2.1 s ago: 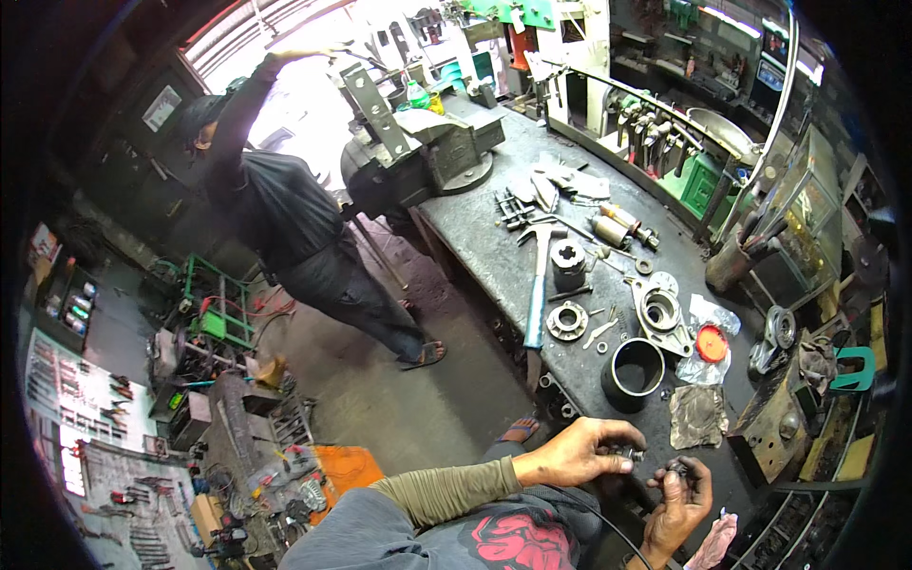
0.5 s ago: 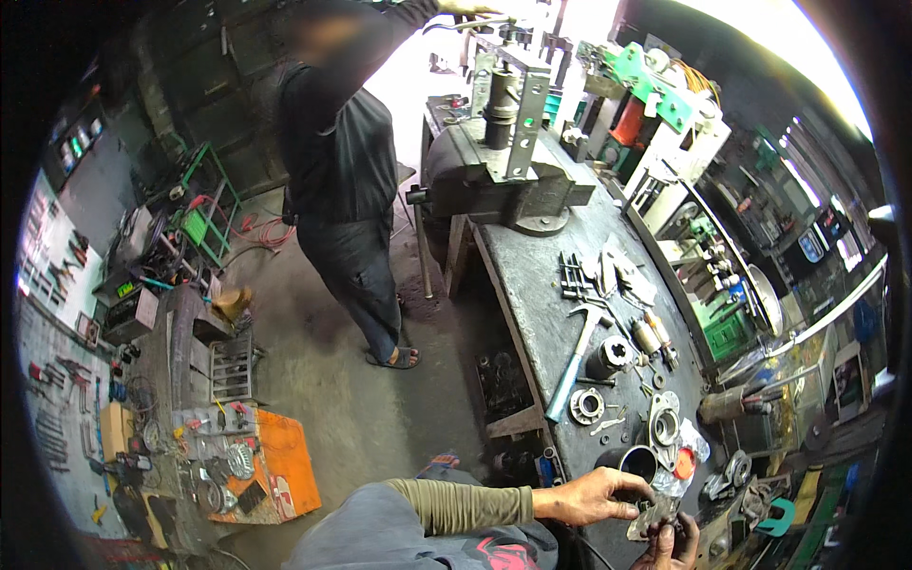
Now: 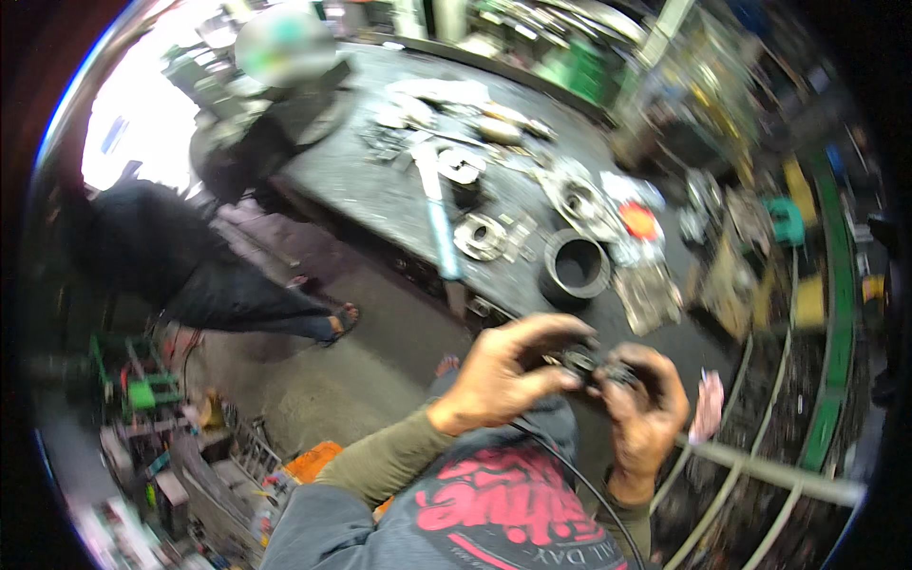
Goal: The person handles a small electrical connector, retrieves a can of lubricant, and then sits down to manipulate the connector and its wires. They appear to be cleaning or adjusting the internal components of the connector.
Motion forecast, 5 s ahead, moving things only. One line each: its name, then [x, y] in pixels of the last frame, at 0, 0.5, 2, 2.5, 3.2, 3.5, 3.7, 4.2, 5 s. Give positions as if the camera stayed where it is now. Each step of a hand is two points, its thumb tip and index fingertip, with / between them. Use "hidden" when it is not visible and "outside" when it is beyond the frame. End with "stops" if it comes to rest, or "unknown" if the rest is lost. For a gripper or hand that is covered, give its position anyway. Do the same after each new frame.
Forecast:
round dark two-pin connector: [577, 361] [568, 404] [520, 406] [479, 392] [504, 405] [523, 407] stops
round dark two-pin connector: [616, 372] [588, 409] [529, 404] [486, 387] [515, 391] [533, 390] [532, 394] [531, 392] [533, 384]
left hand: [569, 380]/[583, 329] [564, 422]/[569, 379] [521, 423]/[518, 389] [485, 409]/[478, 375] [516, 416]/[495, 388] [537, 417]/[514, 393] stops
right hand: [608, 387]/[625, 355] [575, 421]/[594, 396] [526, 417]/[534, 391] [490, 398]/[491, 375] [524, 399]/[516, 378] [540, 399]/[532, 381] [542, 402]/[531, 383] [540, 399]/[528, 382] [544, 392]/[530, 373]

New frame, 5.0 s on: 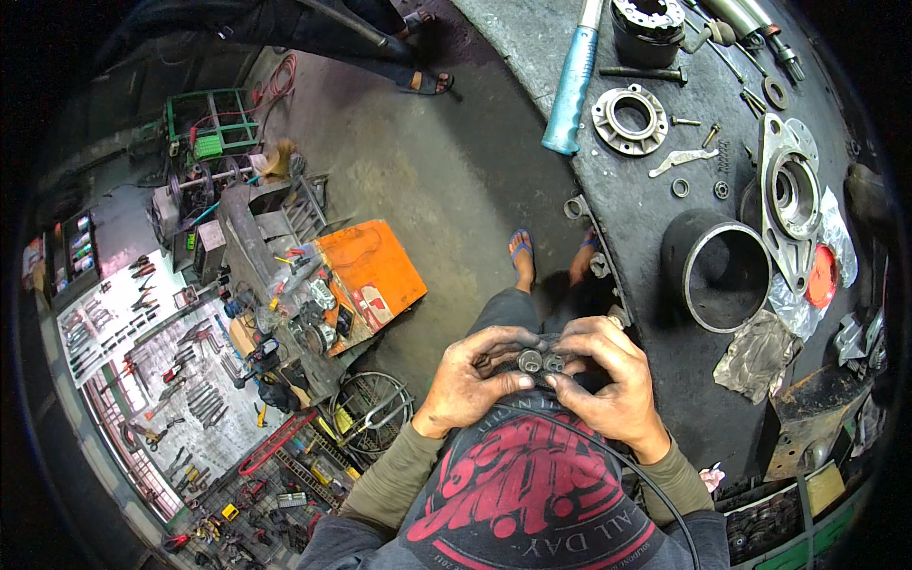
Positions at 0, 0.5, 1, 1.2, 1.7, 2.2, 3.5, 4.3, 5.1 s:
round dark two-pin connector: [530, 361] [523, 360] [518, 360] [516, 359] [511, 357] hidden [502, 378] [509, 379] [448, 378]
round dark two-pin connector: [553, 362] [532, 366] [526, 363] [523, 363] [518, 363] [518, 360] [504, 378] [510, 379] [519, 365]
right hand: [559, 378]/[559, 348] [540, 379]/[537, 351] [535, 377]/[532, 350] [532, 378]/[529, 351] [527, 378]/[522, 351] [531, 376]/[524, 347] [514, 391]/[509, 369] [521, 393]/[515, 370] [535, 372]/[512, 350]

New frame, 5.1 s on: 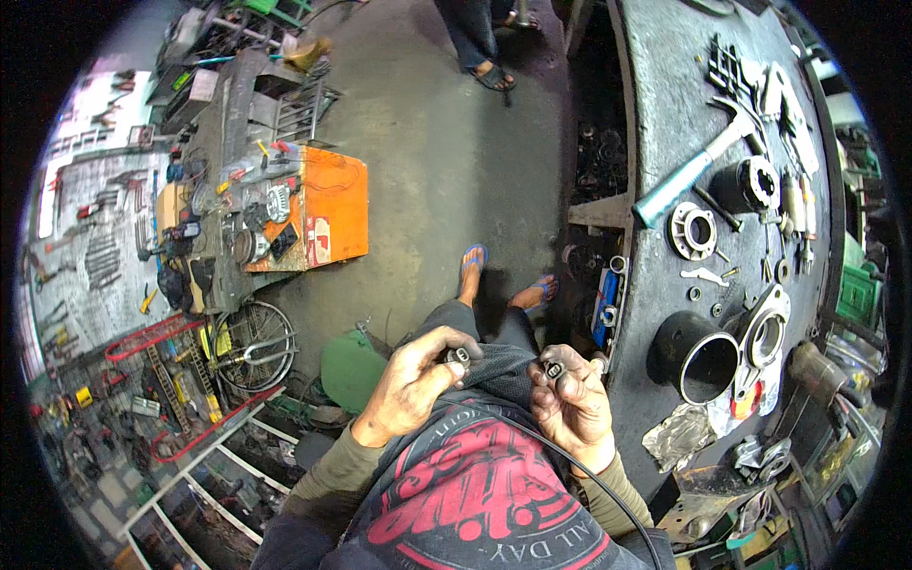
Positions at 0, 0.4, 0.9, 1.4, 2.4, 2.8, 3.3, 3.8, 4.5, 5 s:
round dark two-pin connector: [460, 356] [389, 395] [273, 407] [241, 366] [191, 345] [200, 362] [201, 371] [204, 358] [200, 349] [217, 239]
round dark two-pin connector: [554, 370] [473, 395] [286, 400] [248, 353] [189, 337] [195, 353] [197, 361] [199, 350] [200, 335] [219, 234]
left hand: [460, 368]/[475, 353] [423, 411]/[422, 382] [282, 412]/[275, 390] [244, 369]/[238, 358] [190, 344]/[188, 339] [195, 359]/[194, 354] [191, 368]/[199, 361] [197, 355]/[200, 349] [195, 346]/[195, 338] [216, 240]/[225, 235]
right hand: [573, 381]/[548, 354] [486, 408]/[458, 378] [290, 405]/[292, 388] [253, 352]/[257, 342] [189, 338]/[194, 335] [193, 352]/[200, 347] [198, 355]/[199, 354] [200, 346]/[200, 346] [204, 329]/[205, 324] [286, 214]/[289, 203]

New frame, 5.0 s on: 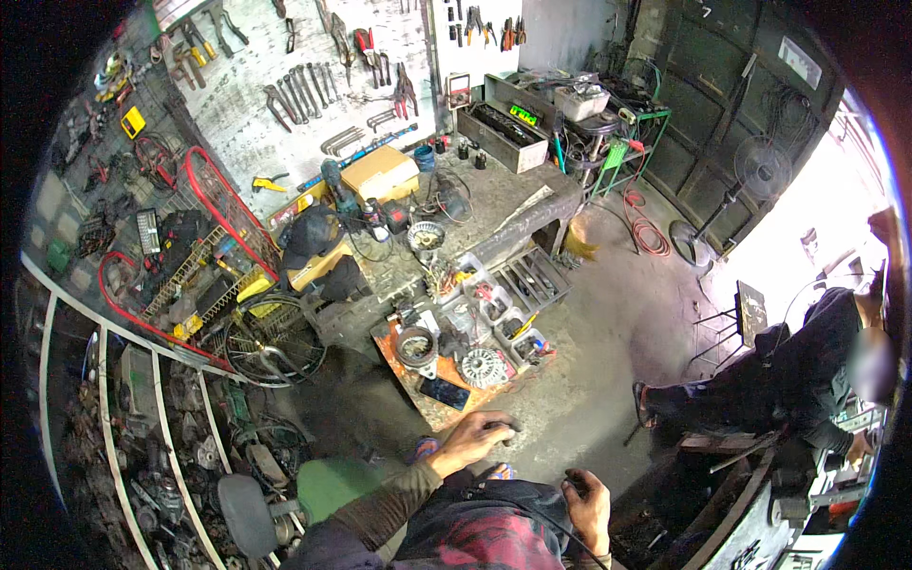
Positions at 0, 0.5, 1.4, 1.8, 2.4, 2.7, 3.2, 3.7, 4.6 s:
round dark two-pin connector: [507, 426] [598, 372] hidden hidden hidden hidden hidden hidden hidden
round dark two-pin connector: [516, 427] [607, 373] hidden hidden hidden hidden hidden hidden hidden
left hand: [513, 433]/[515, 433] [611, 380]/[607, 382] [605, 296]/[603, 304] [627, 240]/[626, 247] [654, 243]/[650, 246] [660, 257]/[655, 260] stops
right hand: [568, 487]/[571, 476] [648, 420]/[649, 415] [712, 281]/[710, 285] [701, 227]/[698, 230] [606, 201]/[604, 201] [567, 191]/[562, 190] [569, 193]/[562, 188] [565, 194]/[559, 190] [575, 178]/[571, 182]

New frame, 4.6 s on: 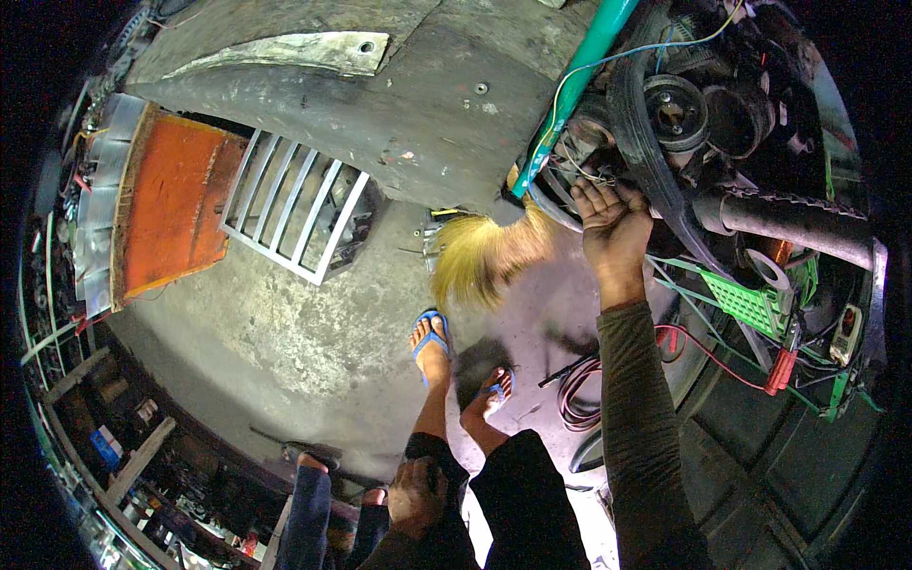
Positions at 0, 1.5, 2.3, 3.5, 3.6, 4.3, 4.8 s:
black connector with white face and wires: hidden [585, 230] [589, 262] [603, 500] [609, 496] [502, 455] [255, 347]
left hand: [440, 475]/[429, 464] [433, 468]/[418, 456] [435, 472]/[421, 460] outside outside unknown
right hand: [630, 186]/[608, 176] [597, 228]/[583, 242] [606, 266]/[565, 256] [603, 465]/[596, 463] [607, 465]/[600, 463] [512, 462]/[512, 457] [250, 337]/[260, 338]

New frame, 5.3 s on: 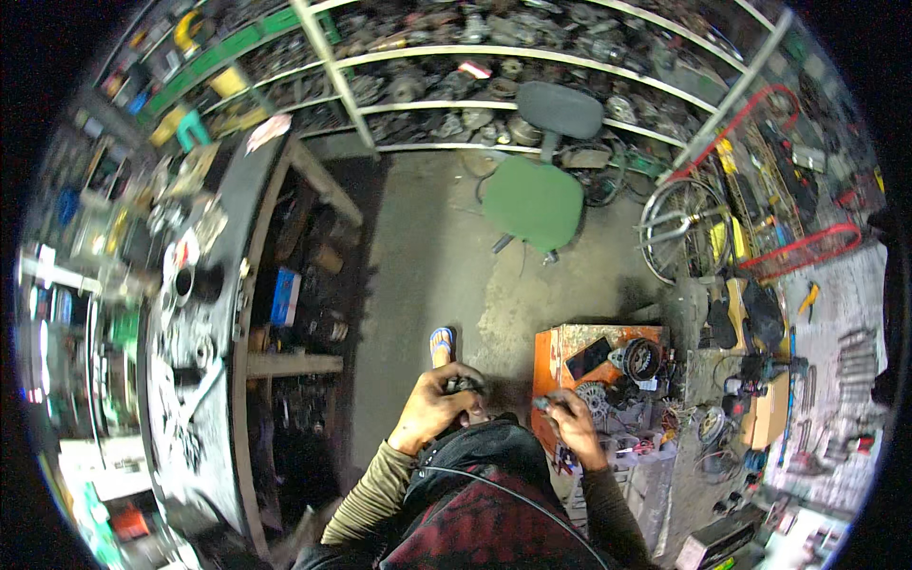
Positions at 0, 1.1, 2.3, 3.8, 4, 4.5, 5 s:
round dark two-pin connector: [455, 385] hidden hidden hidden hidden hidden [612, 476]
round dark two-pin connector: [467, 383] hidden hidden hidden hidden hidden [606, 487]
black connector with white face and wires: [543, 403] [613, 283] hidden hidden hidden [505, 395] [441, 488]
left hand: [477, 396]/[480, 386] [615, 268]/[610, 271] [602, 205]/[598, 202] [608, 246]/[604, 241] [620, 268]/[610, 265] [629, 354]/[625, 352] [599, 490]/[605, 482]
right hand: [548, 409]/[545, 402] [605, 275]/[621, 288] [577, 443]/[570, 439] [570, 438]/[571, 432] [556, 398]/[559, 398] [511, 399]/[517, 400] [449, 484]/[451, 482]

